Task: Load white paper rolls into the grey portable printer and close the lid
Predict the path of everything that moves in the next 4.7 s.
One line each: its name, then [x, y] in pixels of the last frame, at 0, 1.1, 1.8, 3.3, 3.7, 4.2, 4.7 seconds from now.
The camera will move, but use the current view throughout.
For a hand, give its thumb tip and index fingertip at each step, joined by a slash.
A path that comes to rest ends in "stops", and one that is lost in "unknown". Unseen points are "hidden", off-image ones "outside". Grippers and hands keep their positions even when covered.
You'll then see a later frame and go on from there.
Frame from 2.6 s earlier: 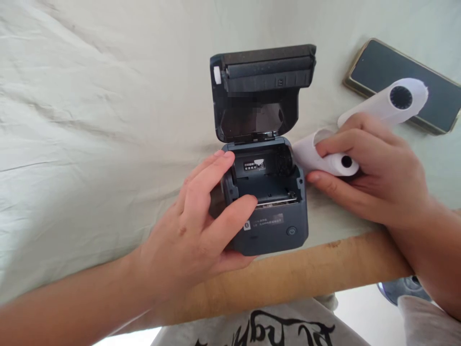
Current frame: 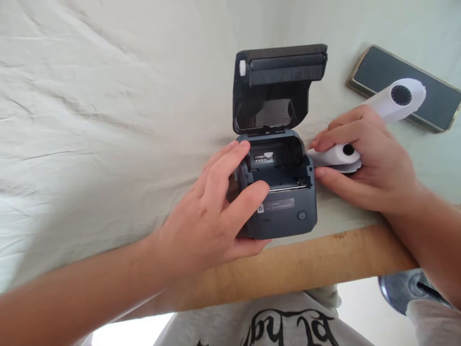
white paper roll with narrow core: [334, 157] [284, 160] [283, 170] [279, 206] stops
left hand: [263, 221]/[264, 191] [258, 214]/[247, 141] [267, 232]/[266, 169] [258, 227]/[270, 213] [262, 229]/[276, 177] [262, 226]/[275, 181] [266, 222]/[259, 148]
right hand: [308, 168]/[309, 153] [293, 154]/[278, 157] [282, 173]/[296, 180] unknown

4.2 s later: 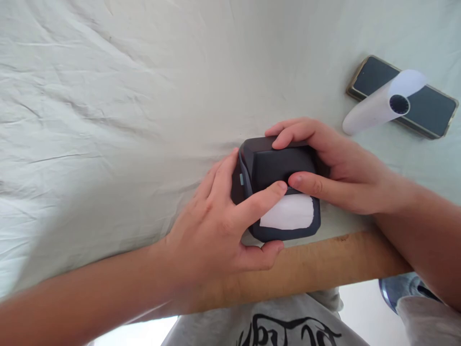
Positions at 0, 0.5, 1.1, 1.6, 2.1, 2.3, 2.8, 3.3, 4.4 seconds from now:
grey portable printer: [279, 188] [283, 186] [287, 180] [289, 180] [288, 180] [288, 180] [288, 179] [289, 181] [296, 184]
left hand: [266, 228]/[280, 185] [271, 224]/[266, 154] [271, 220]/[267, 151] [269, 221]/[267, 156] [267, 216]/[265, 154] [264, 213]/[270, 157] [271, 221]/[266, 157] [266, 214]/[273, 168] [273, 232]/[263, 155]
right hand: [285, 183]/[269, 153] [289, 182]/[282, 125] [296, 161]/[287, 126] [296, 167]/[281, 128] [288, 199]/[276, 142] [289, 200]/[277, 138] [291, 199]/[275, 137] [293, 187]/[280, 137] [337, 134]/[350, 147]

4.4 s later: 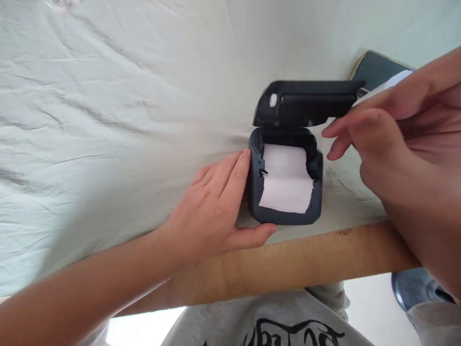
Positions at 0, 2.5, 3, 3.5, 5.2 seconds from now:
white paper roll with wide core: hidden [375, 102] [342, 116] [285, 140] [282, 169]
left hand: [267, 225]/[255, 151] [234, 186]/[203, 213] [238, 185]/[206, 214] [236, 167]/[205, 192] [268, 204]/[244, 144]
right hand: [317, 126]/[333, 139] [324, 118]/[349, 92] unknown

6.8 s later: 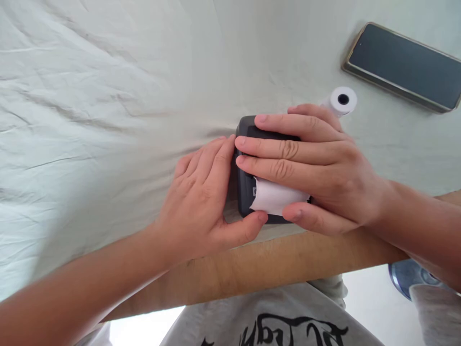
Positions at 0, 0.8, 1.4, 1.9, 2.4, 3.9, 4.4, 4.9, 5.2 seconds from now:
white paper roll with wide core: [277, 197] [277, 197] [277, 197] [277, 197] [277, 197] [277, 197] [286, 152] [359, 102] [399, 74]
left hand: [265, 212]/[252, 146] [267, 222]/[253, 139] [265, 222]/[257, 135] [265, 224]/[257, 140] [261, 217]/[253, 148] [262, 217]/[237, 153] [263, 220]/[241, 150] [262, 209]/[244, 147] [257, 205]/[240, 149]
right hand: [281, 214]/[234, 163] [273, 221]/[235, 166] unknown

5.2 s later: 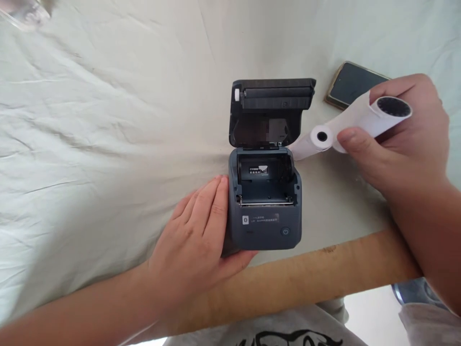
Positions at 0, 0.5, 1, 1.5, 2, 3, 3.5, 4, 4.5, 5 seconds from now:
white paper roll with narrow core: [311, 142] [311, 142] [310, 152] [323, 164] [315, 171] [286, 164] [272, 158] [269, 184] [264, 193] [271, 194]
white paper roll with wide core: [371, 120] [354, 117] stops
left hand: [249, 231]/[233, 178] [249, 231]/[232, 180] [253, 234]/[231, 181] [254, 234]/[233, 181] [252, 233]/[233, 180] [256, 241]/[231, 182] [254, 241]/[232, 183] [256, 242]/[235, 183] [247, 239]/[252, 196] [242, 235]/[259, 222]
right hand: [318, 131]/[349, 118] [336, 144]/[331, 88] [304, 159]/[296, 143] [299, 171]/[310, 157] [301, 185]/[299, 163] [281, 169]/[275, 165] [276, 165]/[279, 172] [276, 183]/[280, 197] [266, 218]/[279, 235] [300, 176]/[301, 154]

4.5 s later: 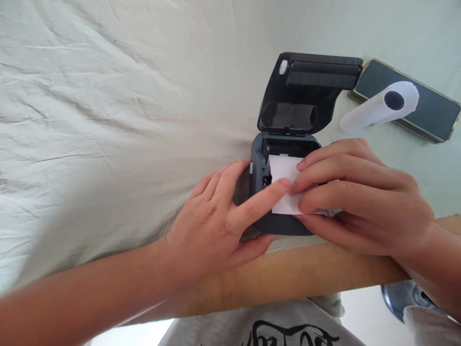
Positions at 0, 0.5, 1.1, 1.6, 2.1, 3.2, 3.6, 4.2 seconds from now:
white paper roll with narrow core: [288, 176] [292, 179] [294, 206] stops
left hand: [264, 222]/[277, 177] [258, 220]/[281, 205] [259, 221]/[279, 204] [271, 225]/[260, 160] [269, 224]/[257, 163] [250, 214]/[278, 179] [252, 214]/[272, 172] [254, 214]/[252, 161]
right hand: [292, 198]/[306, 216] [333, 157]/[341, 131] [311, 176]/[306, 141] [307, 175]/[303, 144] [306, 178]/[302, 143] [298, 182]/[293, 148] [301, 179]/[293, 156] [303, 166]/[295, 135]

